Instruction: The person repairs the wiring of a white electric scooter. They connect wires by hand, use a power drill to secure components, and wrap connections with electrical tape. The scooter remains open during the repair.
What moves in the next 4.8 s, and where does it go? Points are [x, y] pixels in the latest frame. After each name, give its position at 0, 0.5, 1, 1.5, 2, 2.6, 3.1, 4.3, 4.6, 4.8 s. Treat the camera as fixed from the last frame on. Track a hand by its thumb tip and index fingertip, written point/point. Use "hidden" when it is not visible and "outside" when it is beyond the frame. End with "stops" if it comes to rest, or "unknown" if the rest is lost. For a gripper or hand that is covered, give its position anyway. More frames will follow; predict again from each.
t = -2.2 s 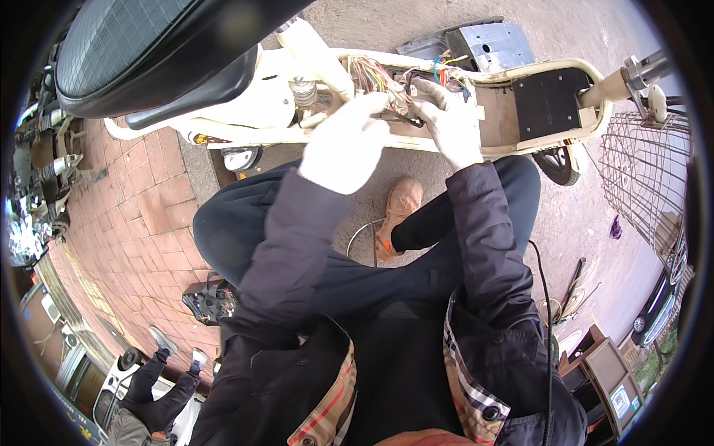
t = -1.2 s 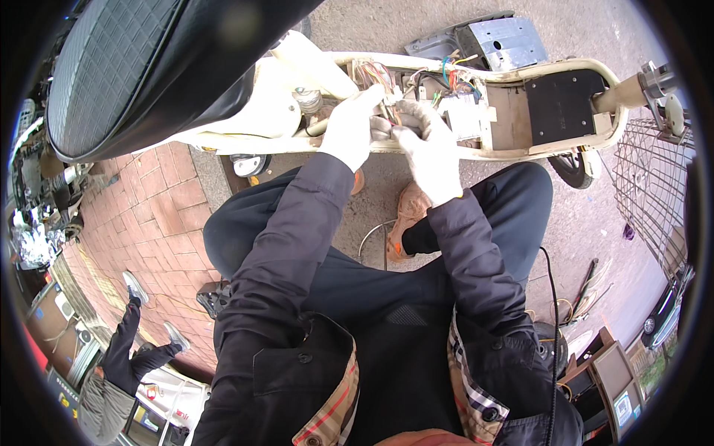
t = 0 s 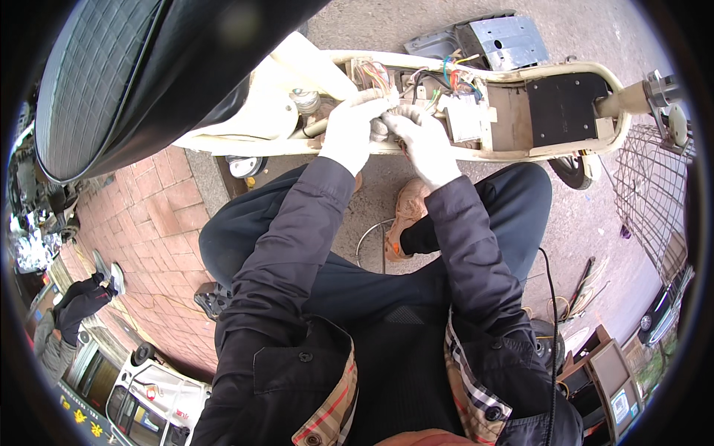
left hand: [384, 100]/[389, 96] [384, 100]/[388, 97] [387, 103]/[388, 97] [386, 113]/[391, 101] [384, 114]/[390, 97] [385, 117]/[391, 102] [386, 116]/[391, 102] [386, 117]/[393, 101] [386, 118]/[392, 110] [384, 115]/[389, 111]
right hand: [394, 119]/[385, 115] [398, 119]/[391, 119] [401, 128]/[397, 126] [404, 130]/[402, 125] [399, 123]/[397, 122] [398, 128]/[396, 124] [397, 109]/[402, 99] [379, 80]/[380, 85] [383, 87]/[382, 95] [387, 82]/[387, 89]

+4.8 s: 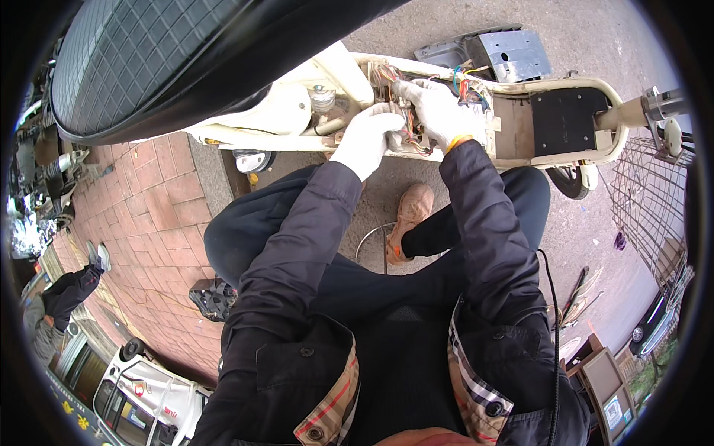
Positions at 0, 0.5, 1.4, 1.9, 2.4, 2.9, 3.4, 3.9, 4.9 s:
bundle of multicolored wires with connectors: [390, 91] [397, 96] [416, 88] [396, 95] [400, 98] [397, 96] [397, 99] [398, 107] [394, 103]
left hand: [396, 118]/[401, 115] [392, 112]/[396, 110] [377, 55]/[387, 58] [372, 93]/[376, 92] [367, 95]/[371, 93] [358, 92]/[367, 92] [357, 96]/[367, 96] [381, 121]/[385, 116] [385, 129]/[392, 118]
right hand: [400, 86]/[399, 94] [447, 92]/[429, 90] [431, 139]/[448, 115] [443, 106]/[452, 88] [428, 122]/[440, 98] [412, 140]/[446, 105] [443, 144]/[445, 131] [475, 129]/[475, 117] [403, 154]/[402, 146]

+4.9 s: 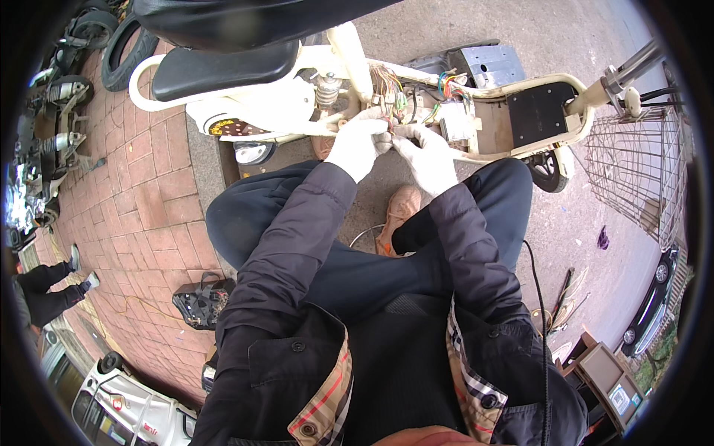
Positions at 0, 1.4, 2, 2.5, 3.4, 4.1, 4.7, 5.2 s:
bundle of multicolored wires with connectors: [389, 98] [388, 95] [389, 96] [391, 95] [387, 96] [390, 90] [385, 84] [384, 83]
left hand: [381, 122]/[387, 114] [372, 100]/[376, 101] [387, 112]/[387, 103] [391, 114]/[389, 103] [362, 105]/[368, 100] [388, 113]/[379, 82] [401, 88]/[405, 96] [406, 88]/[411, 98]
right hand: [398, 141]/[396, 136] [443, 127]/[444, 114] [417, 121]/[415, 104] [422, 138]/[420, 125] [415, 109]/[412, 96] [417, 106]/[416, 92] [414, 101]/[414, 100] [405, 106]/[406, 108]

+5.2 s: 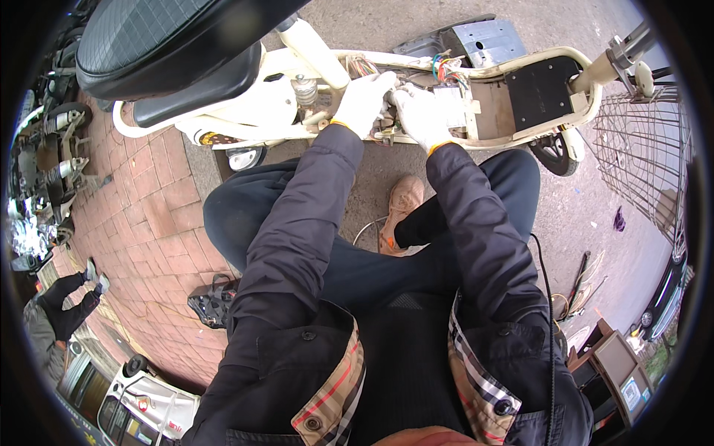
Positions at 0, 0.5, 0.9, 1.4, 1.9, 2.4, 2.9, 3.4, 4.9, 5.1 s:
bundle of multicolored wires with connectors: [367, 74] [367, 73] [366, 73] [367, 73] [366, 73] [366, 73] [374, 83] stops
black cable with red and white plugs: hidden hidden hidden hidden hidden [406, 89] [419, 102] [425, 122] [426, 145] [410, 141]
left hand: [389, 77]/[397, 86] [384, 77]/[394, 88] [385, 79]/[393, 88] [386, 77]/[393, 88] [385, 75]/[393, 87] [381, 71]/[391, 78] [354, 88]/[357, 85] [371, 88]/[376, 87] [373, 100]/[374, 91] [373, 102]/[374, 95]
right hand: [391, 96]/[394, 97] [392, 95]/[389, 105] [395, 99]/[394, 105] [394, 96]/[391, 103] [396, 96]/[389, 103] [417, 108]/[412, 107] [453, 116]/[447, 110] [437, 159]/[427, 149] [437, 166]/[441, 143] [428, 158]/[422, 150]

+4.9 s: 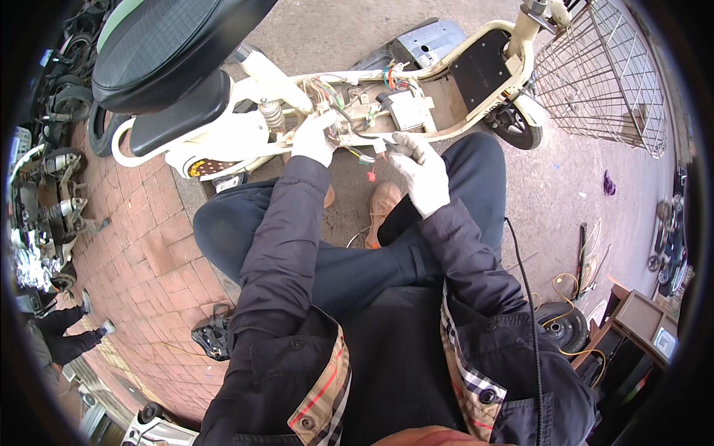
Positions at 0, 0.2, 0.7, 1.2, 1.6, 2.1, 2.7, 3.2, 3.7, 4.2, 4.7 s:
black cable with red and white plugs: [379, 138] [368, 141] [367, 97] [373, 104] [390, 81] [426, 123] [422, 113] [409, 95] [409, 97] [411, 107] [395, 100]
left hand: [332, 114]/[332, 106] [332, 116]/[333, 110] [333, 125]/[335, 118] [331, 123]/[331, 116] [333, 125]/[332, 116] [337, 117]/[335, 109] [337, 116]/[338, 110] [341, 119]/[341, 114] [302, 111]/[297, 101] [259, 144]/[256, 122] [324, 122]/[338, 123]
right hand: [394, 156]/[395, 136] [388, 153]/[382, 148] [380, 114]/[372, 109] [383, 122]/[376, 117] [387, 96]/[382, 88] [413, 136]/[411, 130] [408, 131]/[409, 121] [412, 129]/[419, 122] [422, 113]/[418, 104] [429, 109]/[420, 99] [355, 134]/[351, 128]

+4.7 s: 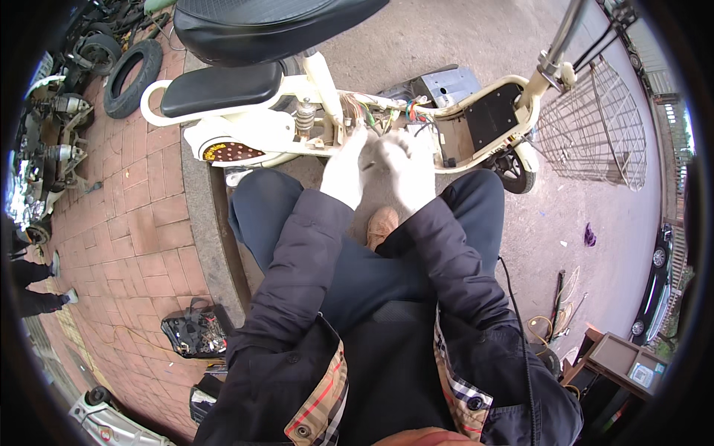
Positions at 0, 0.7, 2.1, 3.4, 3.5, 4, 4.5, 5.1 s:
blue cordless power drill: hidden hidden [520, 126] [520, 126] [520, 126] [520, 126] [520, 126] [543, 137]
left hand: [357, 133]/[368, 137] [331, 212]/[362, 214] [632, 253]/[625, 250] [640, 260]/[637, 258] [643, 249]/[641, 245] [637, 218]/[632, 216] [600, 176]/[601, 177] [602, 160]/[598, 162]
right hand: [385, 148]/[381, 143] [332, 225]/[338, 230] [583, 389]/[577, 388] [640, 300]/[635, 297] [648, 279]/[643, 276] [642, 180]/[636, 176] [557, 146]/[552, 138] [539, 142]/[537, 139]

